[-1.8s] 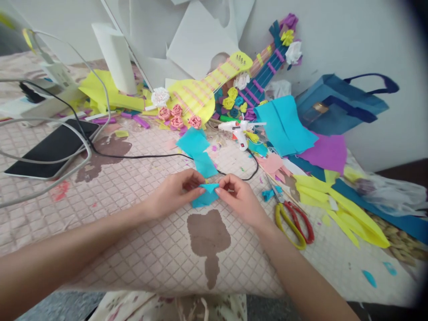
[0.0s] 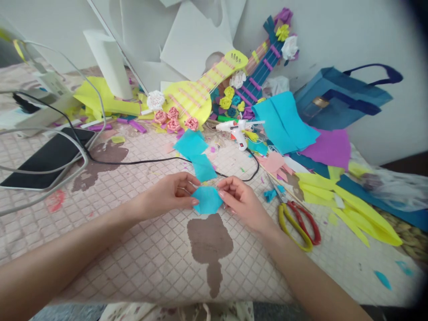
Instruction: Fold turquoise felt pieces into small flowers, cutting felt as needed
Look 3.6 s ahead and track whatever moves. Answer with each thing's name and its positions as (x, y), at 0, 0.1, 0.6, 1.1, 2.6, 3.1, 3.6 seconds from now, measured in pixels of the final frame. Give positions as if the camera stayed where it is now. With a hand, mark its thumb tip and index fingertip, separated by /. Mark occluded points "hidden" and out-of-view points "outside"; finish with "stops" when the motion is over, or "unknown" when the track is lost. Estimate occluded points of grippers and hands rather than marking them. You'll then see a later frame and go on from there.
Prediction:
left hand: (201, 202)/(201, 188) (198, 200)/(199, 186) (198, 199)/(197, 189) (198, 193)/(197, 190) (191, 193)/(191, 199) (191, 204)/(198, 205) (193, 206)/(195, 206)
right hand: (219, 192)/(220, 190) (220, 190)/(219, 190) (219, 201)/(218, 190) (218, 200)/(215, 191) (221, 196)/(221, 187) (219, 211)/(211, 213) (217, 206)/(212, 209)

